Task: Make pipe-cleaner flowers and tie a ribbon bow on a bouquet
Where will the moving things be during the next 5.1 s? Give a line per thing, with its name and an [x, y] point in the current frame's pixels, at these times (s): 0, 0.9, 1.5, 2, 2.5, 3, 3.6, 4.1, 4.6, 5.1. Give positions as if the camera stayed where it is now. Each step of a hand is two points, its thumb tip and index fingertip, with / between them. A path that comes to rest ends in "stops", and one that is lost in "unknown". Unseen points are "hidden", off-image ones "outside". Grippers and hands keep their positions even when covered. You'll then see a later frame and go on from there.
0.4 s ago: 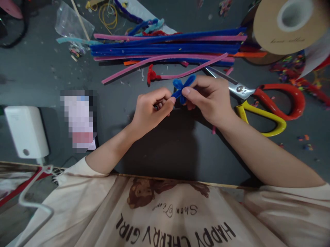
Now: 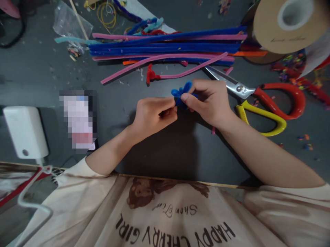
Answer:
blue pipe-cleaner flower: [181, 95] [176, 102] [177, 103] [174, 96] [175, 97] [177, 101] [175, 100] [175, 95] [171, 92] [169, 94]
left hand: [173, 108]/[164, 117] [176, 98]/[171, 104] [173, 103]/[170, 108] [171, 90]/[165, 97] [173, 97]/[171, 101] [175, 103]/[174, 105] [176, 99]/[170, 105] [178, 98]/[175, 92] [173, 93]/[174, 91] [171, 91]/[170, 98]
right hand: [177, 94]/[189, 105] [177, 95]/[181, 102] [177, 104]/[179, 106] [177, 92]/[178, 94] [175, 98]/[176, 99] [178, 102]/[180, 104] [175, 100]/[179, 103] [185, 84]/[187, 92] [177, 91]/[183, 98] [174, 98]/[180, 105]

